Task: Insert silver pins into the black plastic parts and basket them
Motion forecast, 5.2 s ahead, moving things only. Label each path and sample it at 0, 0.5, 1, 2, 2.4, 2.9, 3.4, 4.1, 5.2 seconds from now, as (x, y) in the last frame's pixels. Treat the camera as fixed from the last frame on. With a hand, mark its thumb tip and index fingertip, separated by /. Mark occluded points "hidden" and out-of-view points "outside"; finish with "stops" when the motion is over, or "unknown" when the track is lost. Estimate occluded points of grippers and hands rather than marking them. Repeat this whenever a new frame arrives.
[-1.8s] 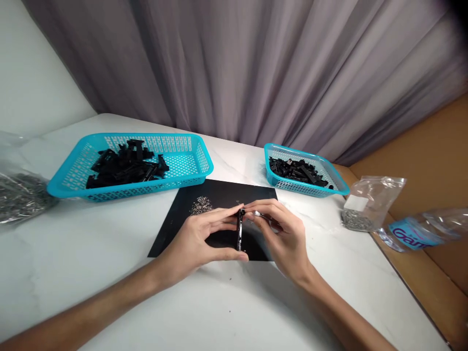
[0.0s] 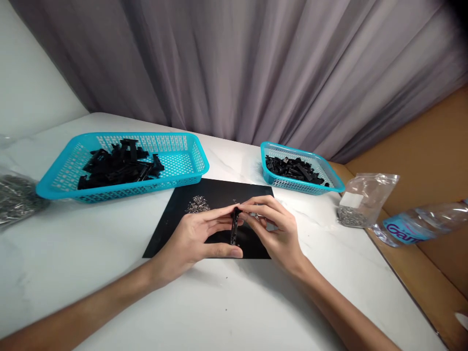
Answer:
black plastic part: (234, 226) (234, 224) (240, 244) (223, 214) (224, 212) (221, 210) (222, 211) (213, 210) (236, 232)
small white-tipped metal tool: (260, 218) (257, 219) (256, 219) (250, 214) (258, 214) hidden hidden hidden (259, 218)
left hand: (241, 255)/(240, 207) (238, 247)/(243, 209) (240, 264)/(255, 237) (230, 232)/(228, 201) (234, 232)/(227, 197) (234, 217)/(225, 196) (236, 229)/(225, 193) (229, 230)/(212, 187) (242, 262)/(238, 210)
right hand: (248, 216)/(238, 212) (253, 220)/(238, 219) (246, 220)/(243, 222) (239, 226)/(234, 216) (242, 215)/(241, 218) (240, 221)/(236, 219) (238, 224)/(235, 222) (238, 230)/(235, 229) (252, 216)/(244, 215)

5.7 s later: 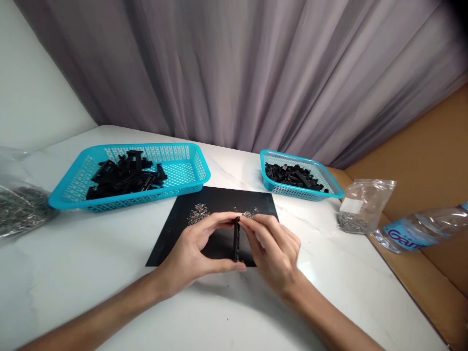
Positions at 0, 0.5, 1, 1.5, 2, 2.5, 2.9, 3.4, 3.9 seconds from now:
black plastic part: (237, 240) (234, 233) (236, 236) (235, 250) (233, 241) (233, 239) (234, 243) (212, 203) (192, 187)
small white-tipped metal tool: (259, 223) (259, 222) (265, 223) (262, 224) (253, 223) (245, 228) (244, 231) (252, 216) hidden
left hand: (243, 270)/(239, 217) (238, 263)/(239, 214) (239, 267)/(240, 217) (241, 283)/(244, 232) (236, 268)/(241, 226) (235, 264)/(241, 225) (237, 270)/(241, 228) (219, 220)/(220, 197) (202, 196)/(197, 183)
right hand: (251, 229)/(239, 221) (247, 218)/(239, 218) (245, 220)/(244, 220) (241, 233)/(247, 234) (254, 223)/(246, 226) (243, 230)/(243, 231) (244, 232)/(241, 236) (251, 219)/(247, 217) (210, 248)/(201, 234)

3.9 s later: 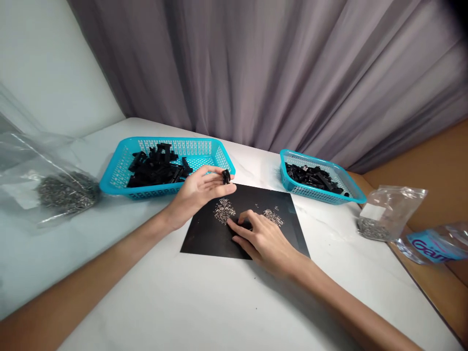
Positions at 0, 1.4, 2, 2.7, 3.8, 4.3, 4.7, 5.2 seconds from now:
black plastic part: (226, 177) (247, 214) (247, 213) (251, 224) (250, 220) (246, 222) (247, 222) (250, 216)
small white-tipped metal tool: hidden (270, 221) (271, 225) hidden (262, 236) (256, 238) (262, 231) (263, 223)
left hand: (237, 187)/(228, 174) (249, 229)/(252, 197) (244, 226)/(253, 197) (248, 233)/(265, 207) (251, 237)/(257, 203) (248, 231)/(258, 205) (248, 233)/(255, 205) (253, 230)/(254, 202)
right hand: (237, 237)/(227, 224) (260, 224)/(257, 219) (252, 226)/(251, 230) (252, 242)/(256, 238) (264, 238)/(251, 234) (262, 237)/(247, 241) (266, 231)/(256, 234) (250, 232)/(252, 224)

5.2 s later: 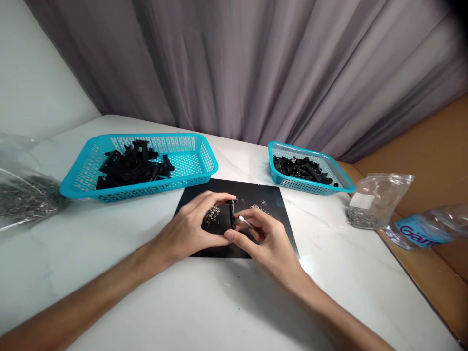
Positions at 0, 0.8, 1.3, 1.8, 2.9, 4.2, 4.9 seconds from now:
black plastic part: (233, 215) (313, 172) stops
black plastic part: hidden hidden hidden (204, 166) (237, 216) (243, 231) (240, 233)
small white-tipped metal tool: (245, 222) (242, 179) (238, 193) hidden hidden hidden hidden
left hand: (235, 231)/(236, 201) (175, 158)/(171, 151) (169, 148)/(168, 146) (204, 156)/(200, 164) (249, 223)/(249, 206) (251, 249)/(247, 224) (251, 250)/(245, 224)
right hand: (229, 234)/(234, 224) (263, 193)/(257, 195) (242, 201)/(235, 205) (247, 215)/(247, 225) (260, 216)/(253, 216) (256, 217)/(247, 222) (249, 221)/(239, 222)

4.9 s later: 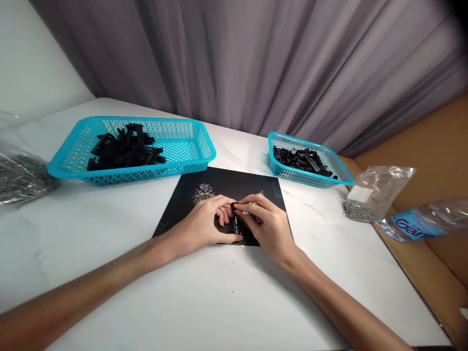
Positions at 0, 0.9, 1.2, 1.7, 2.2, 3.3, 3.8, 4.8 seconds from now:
right hand: (244, 210)/(233, 210) (249, 206)/(239, 208) (246, 206)/(240, 207) (244, 204)/(242, 207) (245, 208)/(239, 212) (236, 204)/(242, 205) (253, 207)/(248, 208) (250, 205)/(243, 210)

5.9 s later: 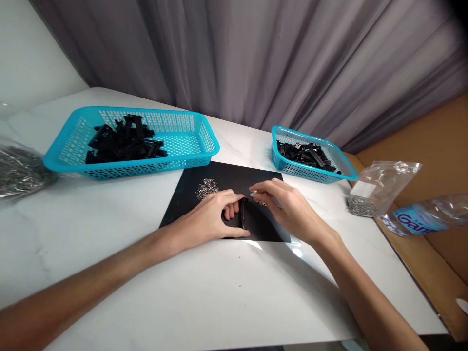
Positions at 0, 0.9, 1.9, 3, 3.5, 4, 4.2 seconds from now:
black plastic part: (243, 214) (207, 163) (230, 195) (233, 203) (233, 197) (232, 198) (230, 201)
small white-tipped metal tool: hidden hidden (250, 203) (246, 216) (250, 211) (242, 217) (239, 221)
left hand: (254, 236)/(244, 216) (223, 177)/(210, 147) (230, 211)/(236, 178) (230, 212)/(245, 188) (235, 215)/(238, 180) (233, 211)/(241, 180) (233, 213)/(242, 186)
right hand: (258, 195)/(250, 193) (231, 210)/(228, 215) (241, 207)/(239, 209) (233, 220)/(238, 222) (254, 214)/(241, 211) (246, 219)/(237, 217) (244, 222)/(233, 222)

